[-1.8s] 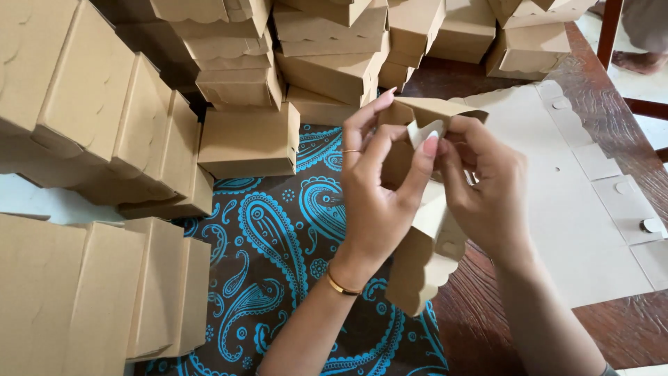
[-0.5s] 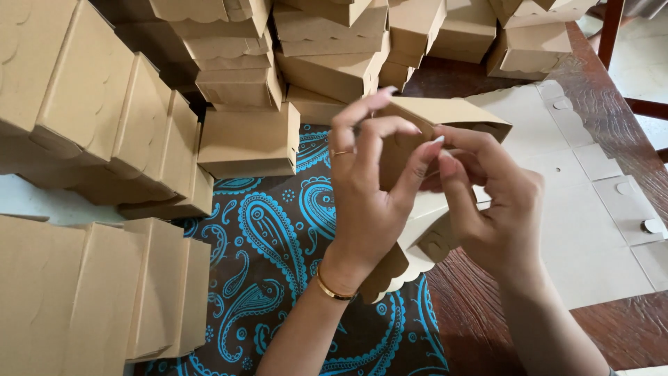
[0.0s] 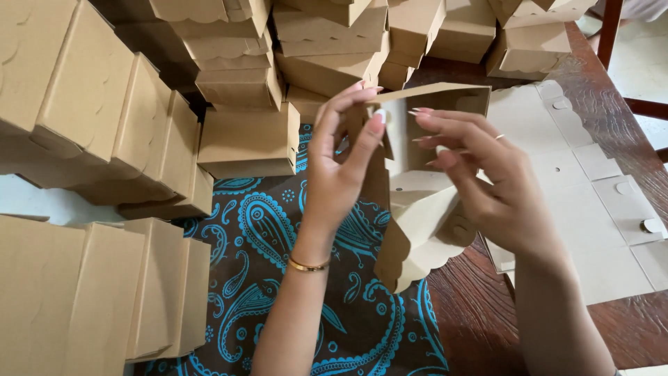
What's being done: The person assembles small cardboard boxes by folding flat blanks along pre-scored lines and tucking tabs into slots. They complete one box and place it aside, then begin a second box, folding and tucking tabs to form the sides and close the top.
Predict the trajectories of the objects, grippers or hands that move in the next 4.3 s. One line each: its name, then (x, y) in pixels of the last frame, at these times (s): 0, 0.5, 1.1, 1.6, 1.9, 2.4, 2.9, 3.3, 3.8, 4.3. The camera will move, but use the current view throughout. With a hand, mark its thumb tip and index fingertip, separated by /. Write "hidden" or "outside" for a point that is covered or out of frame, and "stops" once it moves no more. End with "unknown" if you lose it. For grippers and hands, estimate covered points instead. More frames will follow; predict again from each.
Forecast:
brown cardboard box with scalloped lid: (428, 183) (398, 162) (450, 126) (431, 157) (431, 156) (425, 162) (404, 193) (459, 79) (452, 128) (480, 86)
left hand: (379, 121)/(374, 97) (274, 99)/(312, 85) (341, 127)/(344, 94) (345, 130)/(373, 99) (371, 152)/(361, 111) (373, 157)/(352, 122) (348, 162)/(340, 121) (359, 145)/(335, 81) (374, 156)/(375, 106) (363, 145)/(361, 105)
right hand: (441, 154)/(419, 123) (504, 155)/(510, 76) (490, 155)/(510, 99) (502, 122)/(485, 121) (497, 128)/(484, 100) (503, 125)/(481, 101) (474, 180)/(439, 114) (487, 138)/(478, 78) (513, 130)/(499, 78) (488, 114)/(516, 104)

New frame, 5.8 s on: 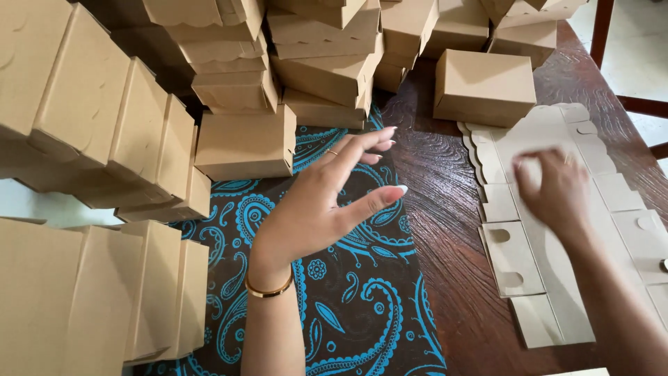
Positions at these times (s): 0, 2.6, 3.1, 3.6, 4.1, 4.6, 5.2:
flat scalloped cardboard box blank: (553, 230) hidden (469, 212) (394, 240) (383, 239) (386, 220) (381, 215)
left hand: (398, 196)/(394, 133) (525, 316)/(543, 272) (398, 165)/(437, 150) (331, 187)/(317, 166) (342, 185)/(312, 143) (348, 316)/(359, 301) (362, 318)/(339, 258)

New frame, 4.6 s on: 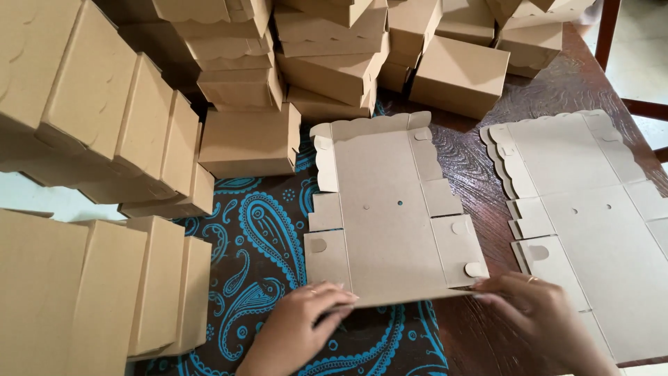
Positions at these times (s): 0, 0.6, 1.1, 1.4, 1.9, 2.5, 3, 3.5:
flat scalloped cardboard box blank: (388, 219) (383, 214) (388, 232) (396, 267) (396, 274) (401, 280) (409, 245) (383, 254)
left hand: (348, 316)/(359, 300) (361, 318)/(339, 257) (326, 306)/(327, 285) (334, 293)/(314, 265) (371, 350)/(351, 273) (329, 315)/(331, 288) (351, 298)/(309, 258) (346, 286)/(304, 242)
right hand: (480, 301)/(473, 289) (451, 311)/(444, 257) (494, 295)/(478, 276) (478, 276)/(479, 269) (456, 333)/(453, 255) (505, 288)/(496, 276) (501, 242)/(494, 254) (423, 321)/(424, 254)

